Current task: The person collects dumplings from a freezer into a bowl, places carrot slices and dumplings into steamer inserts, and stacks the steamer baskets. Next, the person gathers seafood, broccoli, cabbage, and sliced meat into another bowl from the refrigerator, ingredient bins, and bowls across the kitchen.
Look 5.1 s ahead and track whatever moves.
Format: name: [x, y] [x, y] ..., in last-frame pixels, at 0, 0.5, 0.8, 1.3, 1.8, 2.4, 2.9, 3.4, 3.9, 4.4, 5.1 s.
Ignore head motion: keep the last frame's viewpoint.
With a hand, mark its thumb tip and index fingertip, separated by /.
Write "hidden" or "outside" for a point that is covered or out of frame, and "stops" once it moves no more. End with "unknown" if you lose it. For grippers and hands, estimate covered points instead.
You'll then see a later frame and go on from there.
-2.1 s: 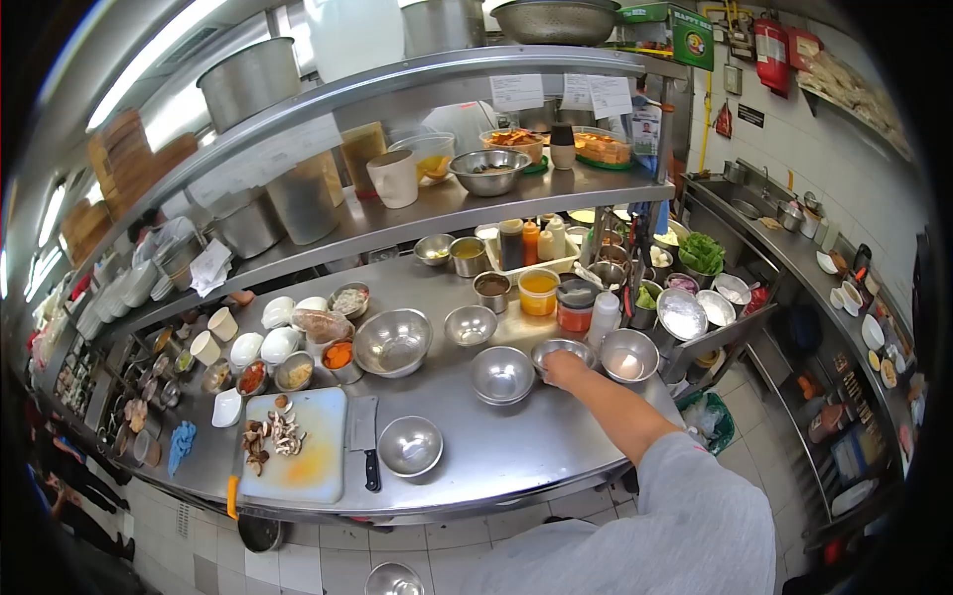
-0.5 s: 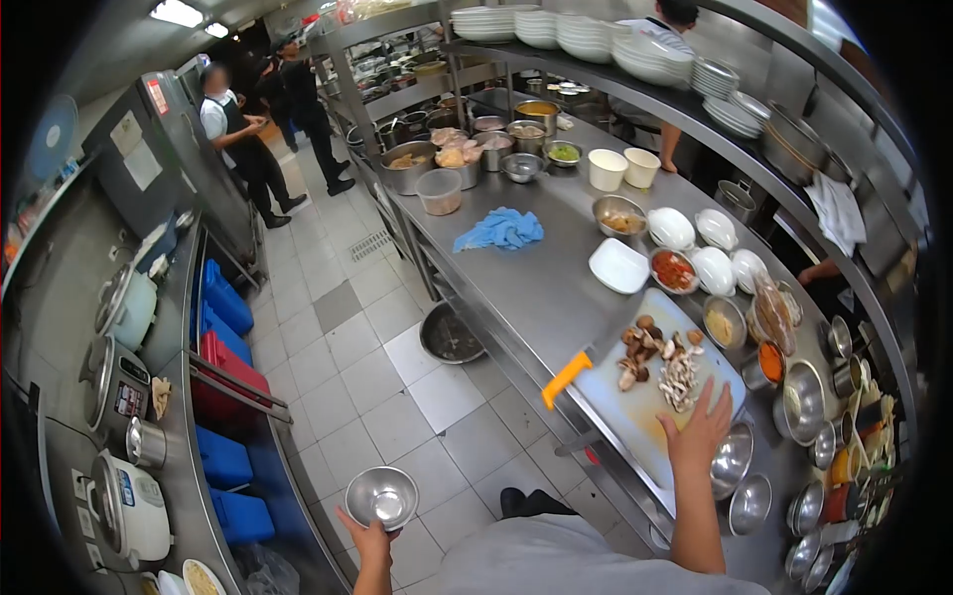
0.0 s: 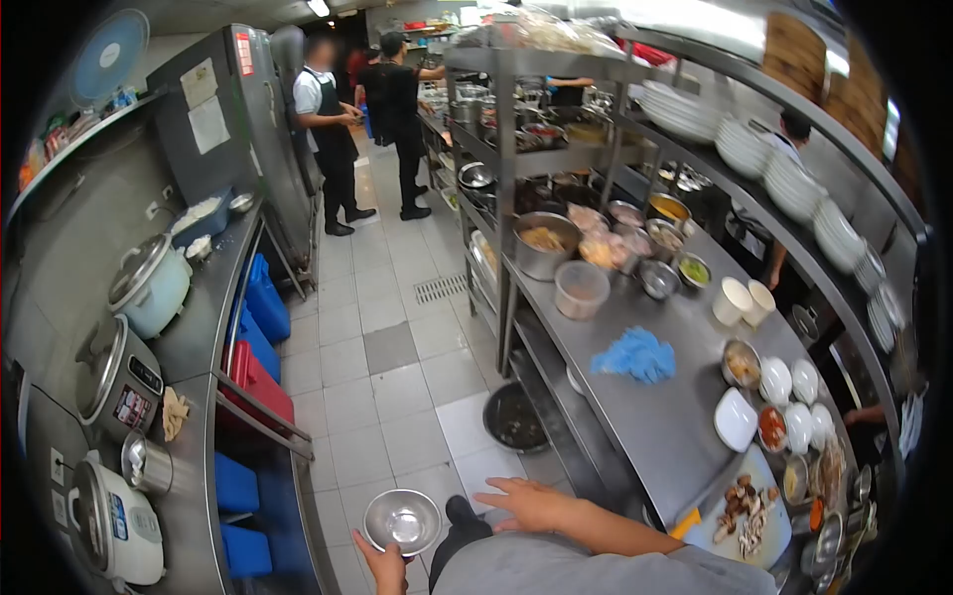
small steel bowl: [402, 522] [366, 344] [363, 278] [356, 212] [428, 231] [344, 177] [346, 142] [351, 136] [336, 127] [343, 120] [333, 118]
left hand: [393, 544]/[351, 526] [352, 359]/[346, 346] [352, 286]/[349, 282] [343, 217]/[344, 220] [331, 185]/[332, 187] [314, 158]/[313, 160] [303, 135]/[303, 136] [302, 117]/[299, 116] [284, 101]/[282, 98] [284, 102]/[282, 101] [292, 95]/[291, 97]
right hand: [499, 521]/[478, 488] [451, 345]/[451, 327] [422, 273]/[421, 262] [369, 211]/[367, 206] [424, 226]/[435, 231] [346, 175]/[351, 177] [343, 145]/[347, 144] [349, 138]/[352, 137] [339, 127]/[339, 125] [345, 120]/[346, 119] [339, 116]/[337, 115]

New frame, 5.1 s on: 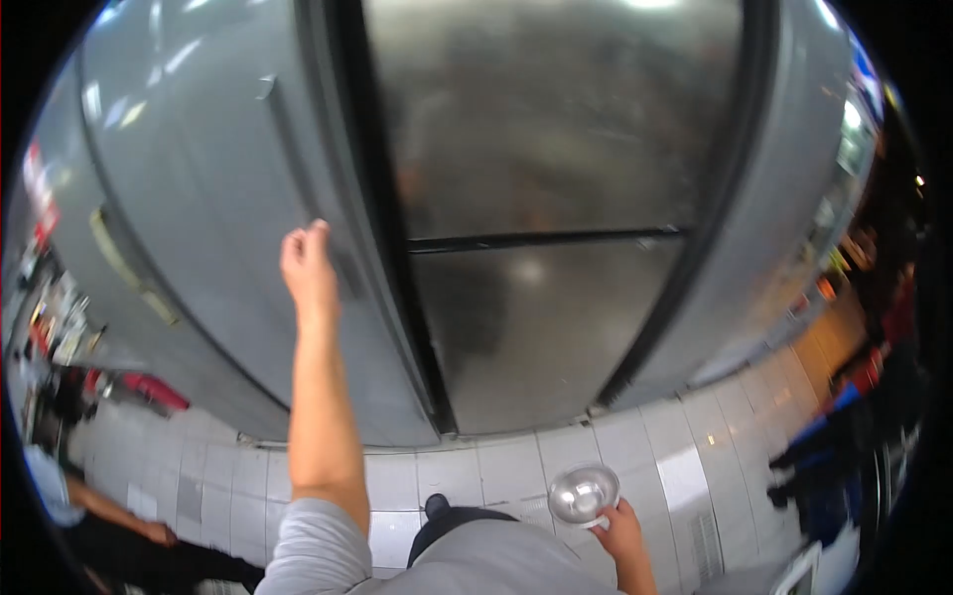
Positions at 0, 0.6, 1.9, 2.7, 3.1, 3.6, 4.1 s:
small steel bowl: [582, 494] [522, 467] [427, 404] [389, 348] [375, 329] [391, 334] [394, 331]
gray freezer door: [238, 238] [117, 345] hidden [138, 273] stops
handful of pinkish dumplings: hidden hidden hidden [268, 201] [376, 332] [390, 336] [393, 333]
left hand: [309, 223]/[313, 231] [107, 496]/[106, 489] [314, 167]/[309, 165] [279, 203]/[280, 188] [337, 230]/[341, 213] [315, 186]/[313, 176] [315, 187]/[314, 174]
right hand: [588, 525]/[599, 511] [536, 495]/[544, 481] [416, 441]/[430, 431] [392, 388]/[399, 371] [379, 364]/[384, 344] [389, 368]/[397, 349] [391, 366]/[399, 347]

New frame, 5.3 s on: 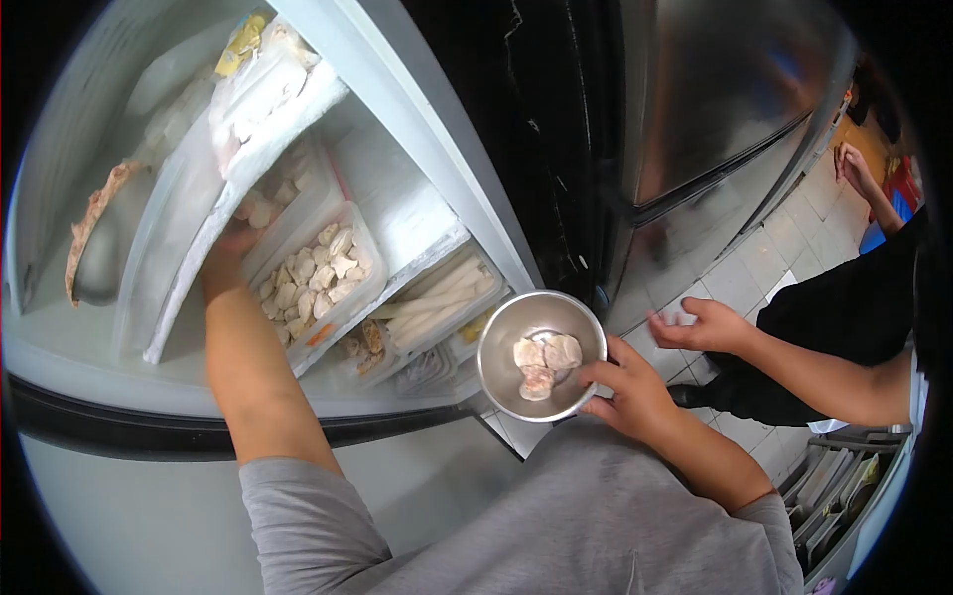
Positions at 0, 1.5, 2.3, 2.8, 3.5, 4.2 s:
small steel bowl: [542, 356] [523, 350] [514, 336] [513, 340] [502, 359] [508, 353]
handful of pinkish dumplings: [543, 363] [536, 343] [524, 328] [522, 329] [510, 346] [516, 342]
handful of white dumplings: hidden hidden hidden hidden [181, 115] [354, 310]
left hand: [214, 180]/[235, 173] [272, 189]/[254, 171] [429, 289]/[420, 248] [185, 93]/[175, 103] [190, 85]/[184, 88] [412, 292]/[378, 244]
right hand: [576, 407]/[583, 378] [560, 400]/[564, 380] [551, 383]/[554, 362] [557, 384]/[559, 361] [549, 396]/[551, 373] [548, 397]/[551, 373]

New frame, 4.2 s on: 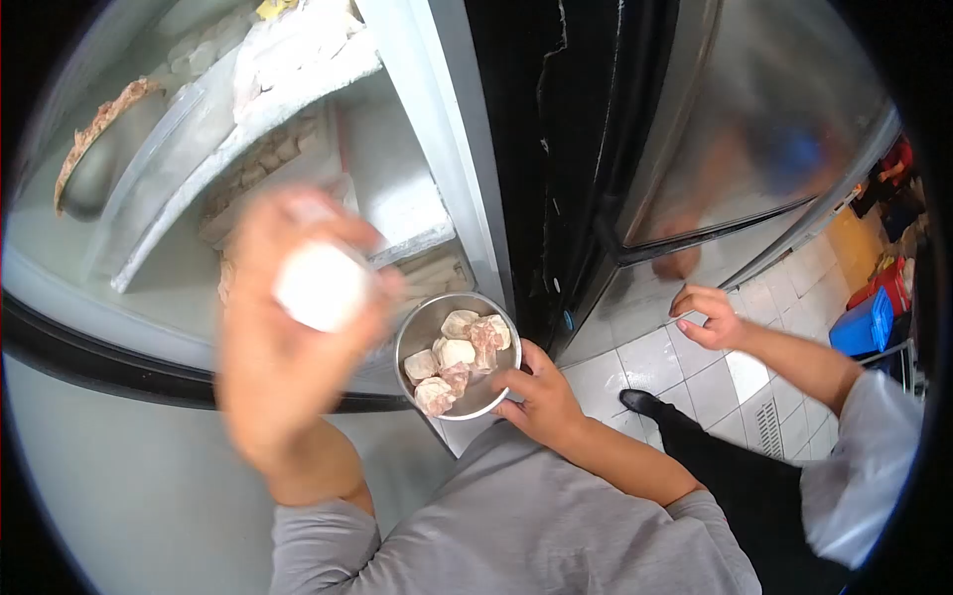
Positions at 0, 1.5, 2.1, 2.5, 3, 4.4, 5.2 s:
small steel bowl: [457, 356] [587, 398] [650, 380] [628, 394] [618, 382] [463, 463] [209, 546]
gray freezer door: [149, 491] [204, 547] [209, 573] [374, 208] [374, 208] hidden hidden
handful of pinkish dumplings: [468, 347] [589, 389] [651, 372] [632, 386] [616, 374] [450, 461] [204, 542]
handful of white dumplings: [322, 283] [594, 394] [647, 379] [625, 394] [617, 383] [472, 476] [215, 558]
left hand: [377, 278]/[357, 227] [460, 594]/[431, 591] [497, 565]/[475, 556] [575, 419]/[575, 414] [597, 403]/[596, 394] [470, 506]/[479, 477] [229, 578]/[235, 557]
right hand: [487, 405]/[494, 383] [621, 419]/[626, 407] [671, 403]/[679, 392] [655, 414]/[661, 403] [651, 371]/[648, 360] [472, 411]/[441, 434] [192, 522]/[184, 526]

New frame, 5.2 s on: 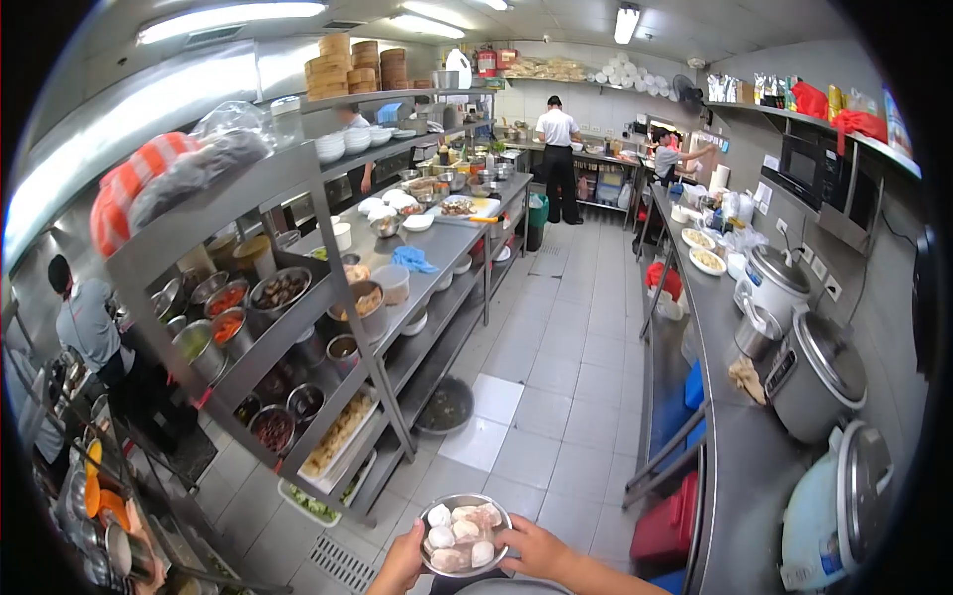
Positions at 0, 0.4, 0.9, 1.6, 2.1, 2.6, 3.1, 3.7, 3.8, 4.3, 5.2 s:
small steel bowl: [463, 535] [540, 369] [595, 294] [534, 221] [521, 206] [529, 201] [542, 192] [538, 187] [537, 186] [543, 186] [517, 183]
empty steel bowl: hidden [491, 188] [491, 188] [491, 188] [491, 188] [491, 189] [493, 174] [502, 171] [505, 170] [514, 172] [514, 172]
handful of pinkish dumplings: [471, 528] [545, 365] [600, 292] [536, 218] [523, 205] [530, 199] [543, 191] [539, 185] [538, 185] [544, 185] [517, 182]
handful of white dumplings: [445, 533] [531, 359] [590, 285] [527, 216] [516, 202] [524, 196] [537, 188] [534, 184] [533, 183] [538, 183] [515, 178]
left hand: [417, 515]/[442, 525] [496, 338]/[515, 362] [526, 284]/[521, 290] [435, 254]/[427, 250] [440, 218]/[432, 215] [487, 187]/[483, 193] [491, 175]/[491, 178] [500, 168]/[500, 171] [503, 167]/[503, 170] [495, 183]/[492, 185] [500, 136]/[494, 136]
right hand: [498, 561]/[498, 543] [555, 379]/[559, 366] [596, 299]/[600, 295] [537, 225]/[540, 219] [525, 206]/[527, 201] [536, 196]/[536, 193] [547, 190]/[548, 186] [541, 186]/[542, 182] [540, 185]/[542, 181] [548, 185]/[548, 181] [528, 178]/[525, 176]

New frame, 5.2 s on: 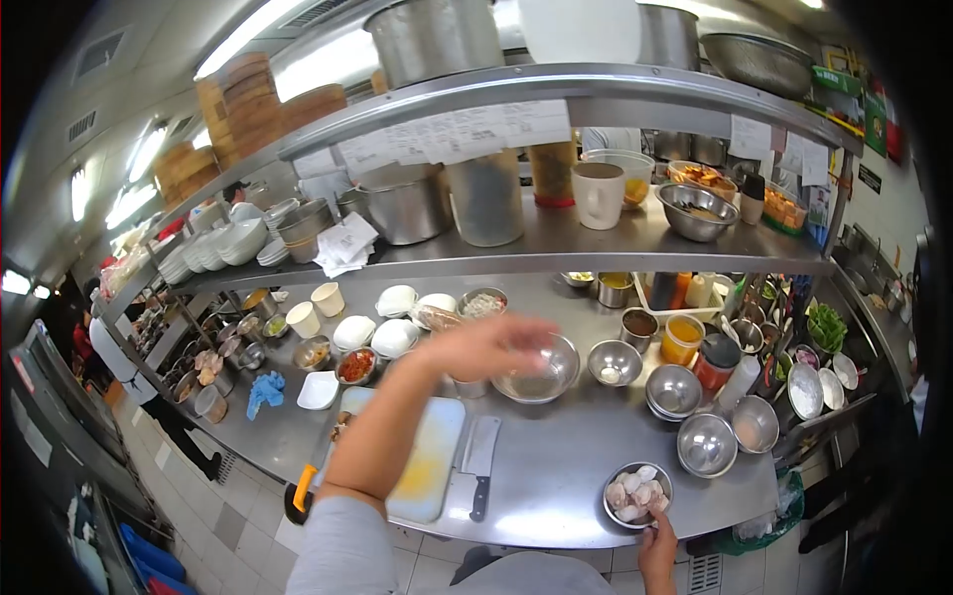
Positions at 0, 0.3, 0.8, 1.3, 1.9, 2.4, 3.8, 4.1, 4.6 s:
round bamboo steamer basket: hidden [234, 114] [250, 106] [246, 105] [241, 198] [508, 511] [506, 470] stops
round bamboo steamer basket: hidden [229, 96] [242, 91] [235, 93] [241, 172] [523, 501] [559, 521] stops
round bamboo steamer basket: hidden [225, 78] [238, 72] [231, 71] [237, 134] [535, 485] [566, 468] stops
left hand: [543, 357]/[553, 327] [327, 110]/[321, 83] [257, 94]/[206, 105] [253, 99]/[217, 96] [214, 228]/[241, 188] [505, 539]/[514, 476] [490, 457]/[488, 447] [551, 434]/[555, 411] [786, 195]/[762, 172]
right hand: [648, 530]/[652, 516] [635, 534]/[652, 510] [583, 560]/[610, 548] [569, 545]/[601, 532] [541, 494]/[552, 476] [549, 496]/[558, 480] [565, 496]/[560, 480] [578, 516]/[593, 495] outside

